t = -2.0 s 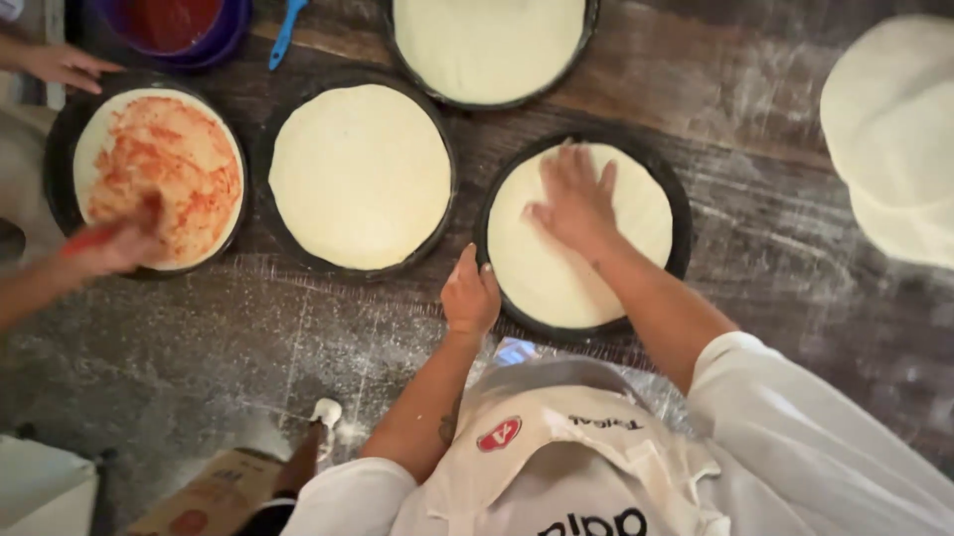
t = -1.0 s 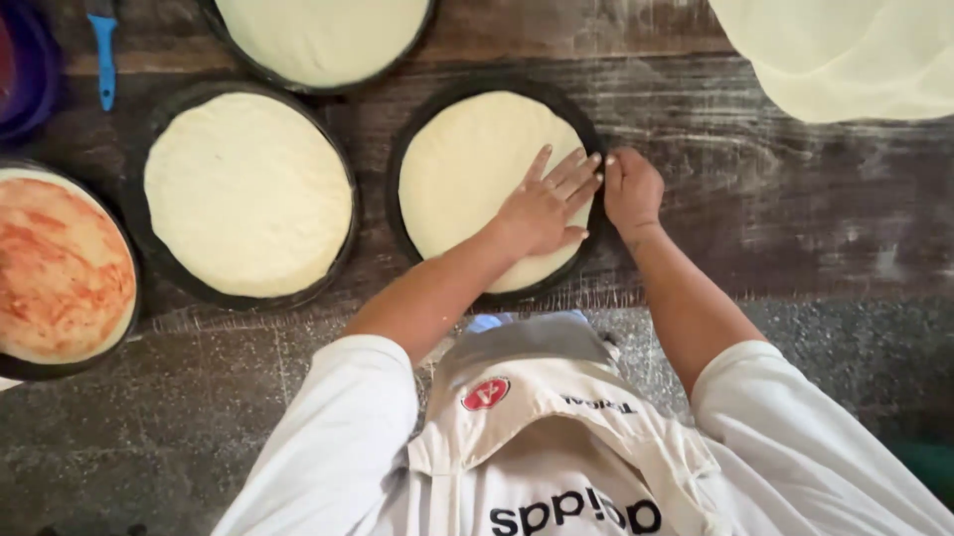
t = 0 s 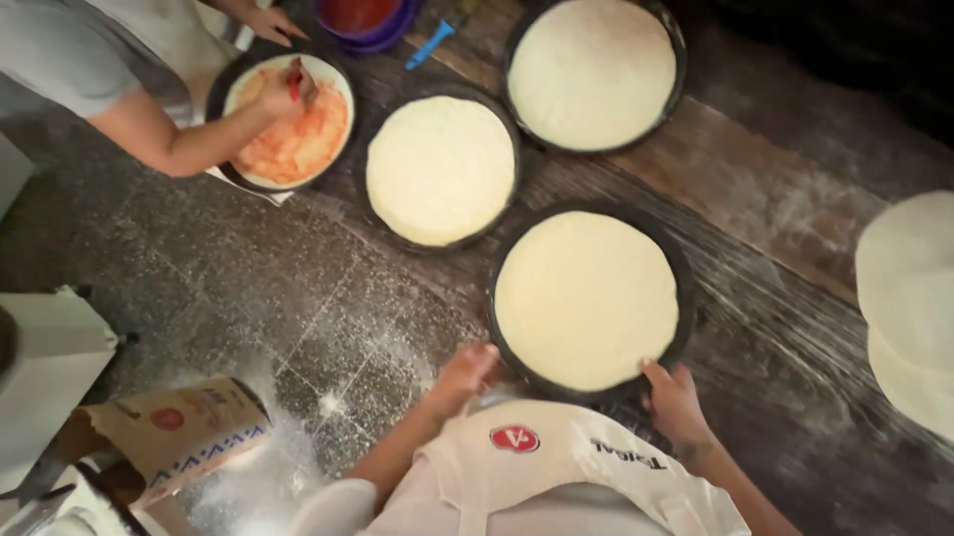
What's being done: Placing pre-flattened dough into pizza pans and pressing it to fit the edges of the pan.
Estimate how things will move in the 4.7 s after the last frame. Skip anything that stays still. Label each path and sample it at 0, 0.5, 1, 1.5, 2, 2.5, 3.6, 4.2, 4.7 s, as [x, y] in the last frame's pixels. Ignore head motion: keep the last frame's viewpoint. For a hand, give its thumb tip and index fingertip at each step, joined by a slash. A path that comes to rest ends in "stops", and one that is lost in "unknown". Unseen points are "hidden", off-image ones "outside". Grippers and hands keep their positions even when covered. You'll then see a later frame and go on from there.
round black pizza pan lined with dough: [589, 302] [513, 153] [515, 142] stops
round black pizza pan: hidden hidden outside outside [642, 319] [657, 320] stops
flat round dough sheet: [917, 283] [917, 283] [917, 283] [917, 283] [917, 283] [943, 313] outside [708, 428] [646, 327]
left hand: [498, 345]/[503, 347] [462, 207]/[457, 231] unknown
right hand: [645, 358]/[655, 376] [582, 183]/[585, 204] outside outside/[946, 337] [705, 403]/[687, 415] outside outside [714, 376]/[706, 347] [682, 372]/[691, 361]

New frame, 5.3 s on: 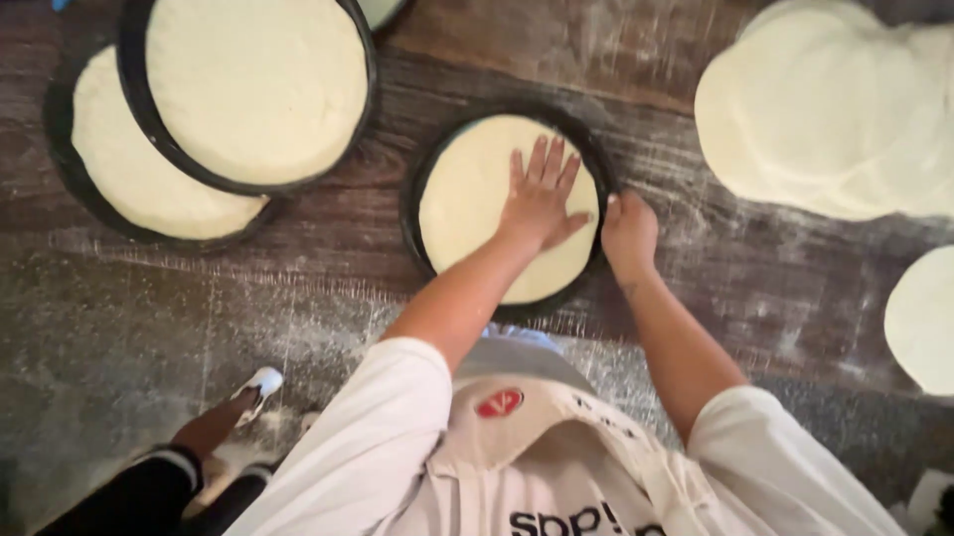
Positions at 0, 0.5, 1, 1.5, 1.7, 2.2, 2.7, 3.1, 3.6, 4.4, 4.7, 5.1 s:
round black pizza pan: [510, 208] [510, 217] [509, 221] [515, 216] [512, 222] [502, 227] [503, 215] [496, 222] [492, 228] [476, 197] [479, 207] [482, 203]
flat round dough sheet: [507, 208] [512, 214] [514, 217] [522, 213] [515, 223] [512, 228] [515, 215] [503, 222] [492, 229] [466, 203] stops
left hand: [588, 224]/[573, 166] [586, 197]/[578, 157] [598, 210]/[579, 151] [589, 254]/[575, 201] [569, 270]/[557, 217] [589, 231]/[570, 174] [552, 195]/[520, 143] [583, 231]/[570, 184] [417, 315]/[407, 307] [378, 240]/[374, 230] [374, 242]/[371, 233] [382, 250]/[377, 239]
right hand: [614, 203]/[616, 218] [605, 209]/[616, 192] [605, 206]/[616, 190] [603, 234]/[610, 247] [593, 282]/[593, 297] [588, 252]/[599, 267] [585, 257]/[594, 262] [593, 245]/[594, 267] [546, 310]/[547, 326] [397, 257]/[377, 204] [401, 194]/[402, 139] [398, 272]/[398, 224]

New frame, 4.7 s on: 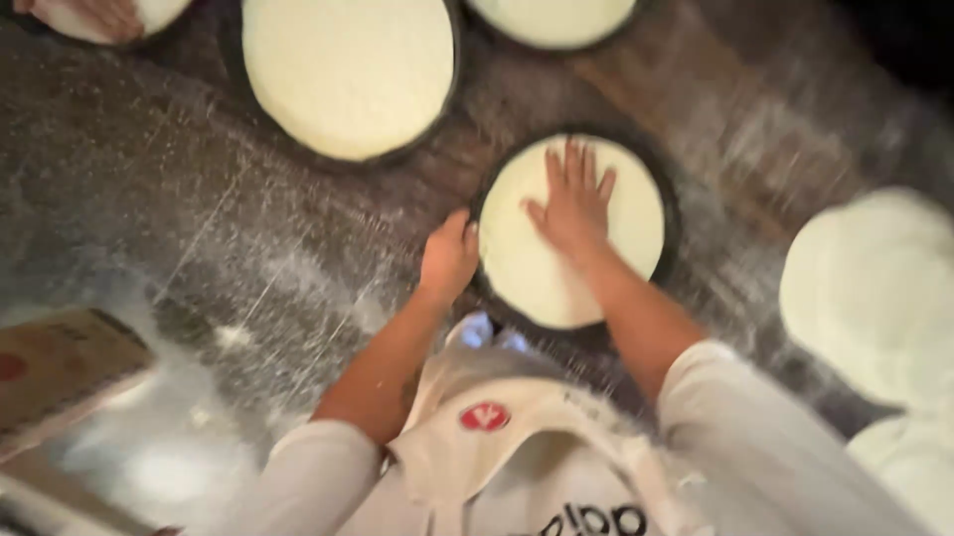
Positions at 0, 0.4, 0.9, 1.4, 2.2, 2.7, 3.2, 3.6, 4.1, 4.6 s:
round black pizza pan: [574, 231] [578, 228] [580, 228] [571, 228] [483, 59] outside outside stops
flat round dough sheet: [572, 231] [573, 228] [575, 226] [576, 231] [484, 62] [457, 2] outside stops
round black pizza pan: hidden hidden hidden hidden hidden outside [840, 140] [624, 228] [644, 226] [644, 226]
flat round dough sheet: hidden hidden hidden hidden [870, 300] [870, 300] [870, 300] [870, 300] [853, 283] [929, 298]
left hand: [473, 216]/[468, 204] [472, 225]/[467, 212] [497, 260]/[490, 222] [620, 303]/[643, 250] [382, 103]/[373, 100] [355, 5]/[336, 15] [609, 64]/[624, 72] [532, 185]/[502, 185] [793, 294]/[787, 280] outside
right hand: [524, 187]/[550, 139] [484, 254]/[502, 211] [593, 266]/[609, 232] [651, 283]/[652, 278] [562, 134]/[568, 145] outside [714, 274]/[725, 265] [652, 311]/[641, 329] [846, 353]/[856, 359] [932, 358]/outside

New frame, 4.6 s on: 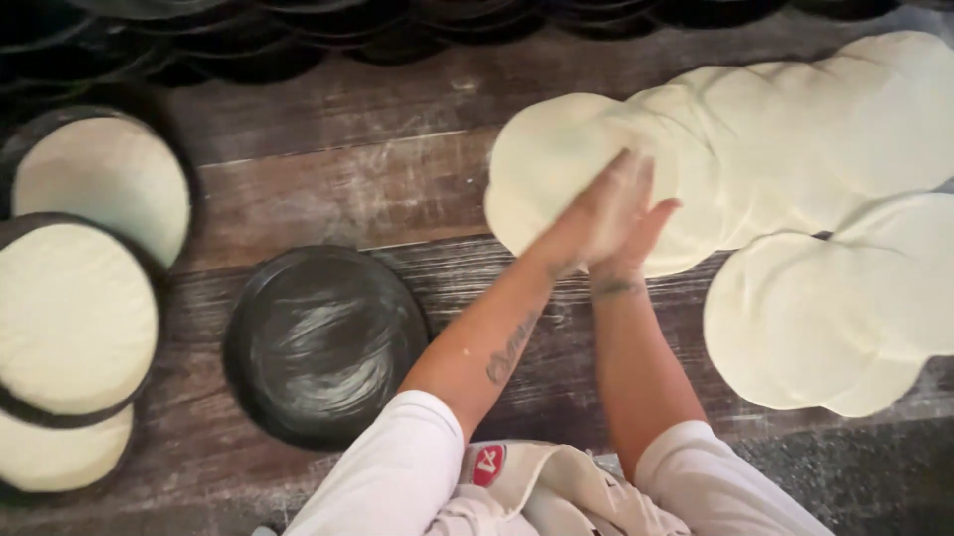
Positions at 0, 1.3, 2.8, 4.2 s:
flat round dough sheet: [578, 182] [342, 307] [326, 353] [330, 344]
left hand: [598, 188]/[605, 149] [319, 359]/[319, 347] [224, 359]/[232, 350] [403, 349]/[390, 291]
right hand: [662, 204]/[643, 166] [385, 387]/[405, 357] [294, 393]/[289, 333] [426, 278]/[439, 272]

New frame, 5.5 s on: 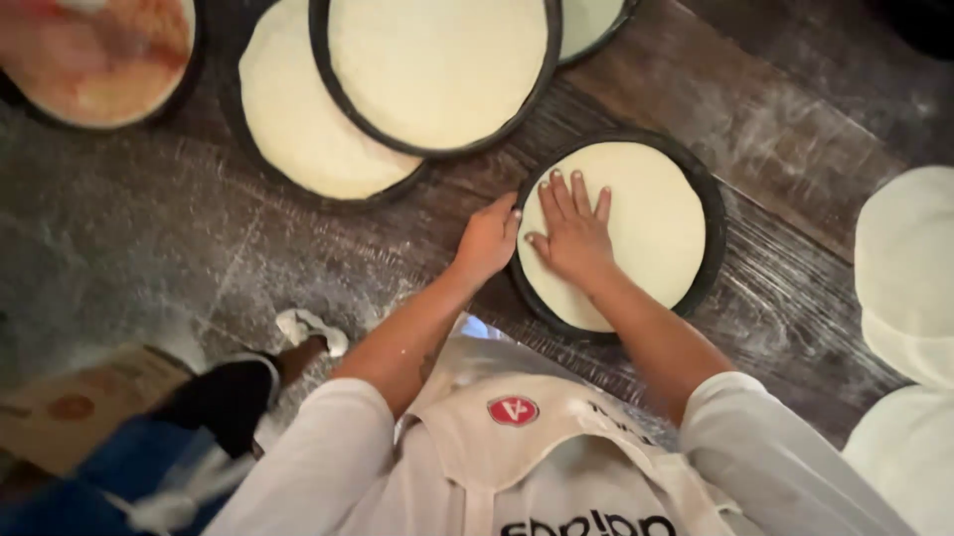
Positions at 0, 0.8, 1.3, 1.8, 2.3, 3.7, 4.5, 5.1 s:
round black pizza pan: [616, 234] [622, 225] [628, 241] [630, 241] [628, 231] [628, 225] outside outside
flat round dough sheet: [613, 235] [618, 224] [630, 241] [635, 243] [624, 231] [623, 224] outside outside
left hand: [519, 207]/[522, 190] [523, 212]/[520, 195] [659, 251]/[659, 189] [706, 241]/[694, 182] [691, 305]/[711, 259] [543, 289]/[540, 272] [425, 0]/[416, 13] [381, 87]/[366, 86]
right hand: [532, 232]/[545, 180] [546, 285]/[565, 239] [700, 283]/[727, 267] [692, 286]/[720, 271] [706, 283]/[722, 267] [683, 284]/[698, 282] [594, 49]/[594, 71] outside

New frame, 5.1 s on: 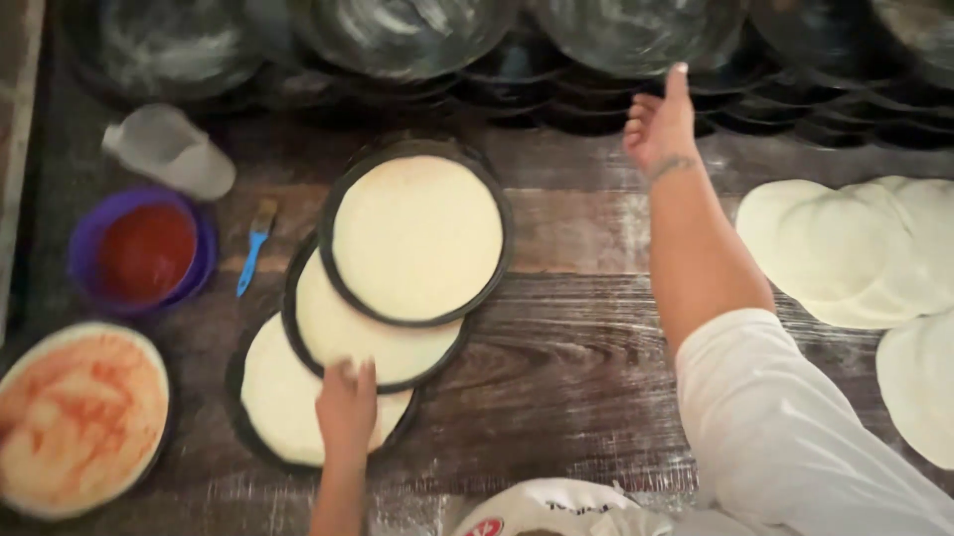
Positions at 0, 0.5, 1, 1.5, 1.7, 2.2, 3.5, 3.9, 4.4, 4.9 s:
round black pizza pan: hidden outside outside outside [856, 264] [621, 369] [642, 370] stops
flat round dough sheet: [842, 253] [842, 253] [842, 253] [842, 253] [842, 253] [842, 253] [808, 242] [695, 390] [635, 374] [638, 376]
left hand: [366, 363]/[352, 365] [457, 400]/[456, 396] [639, 397]/[632, 412] [643, 412]/[637, 406] [638, 405]/[639, 390] [565, 427]/[553, 450] [675, 251]/[693, 252] [589, 378]/[635, 363] [608, 395]/[595, 388] [611, 440]/[590, 431]
right hand: [680, 65]/[637, 98] outside outside outside [866, 363]/[866, 366] [754, 374]/[754, 390] [814, 262]/[771, 246] [737, 345]/[694, 335] [711, 396]/[682, 387] [709, 440]/[709, 421]

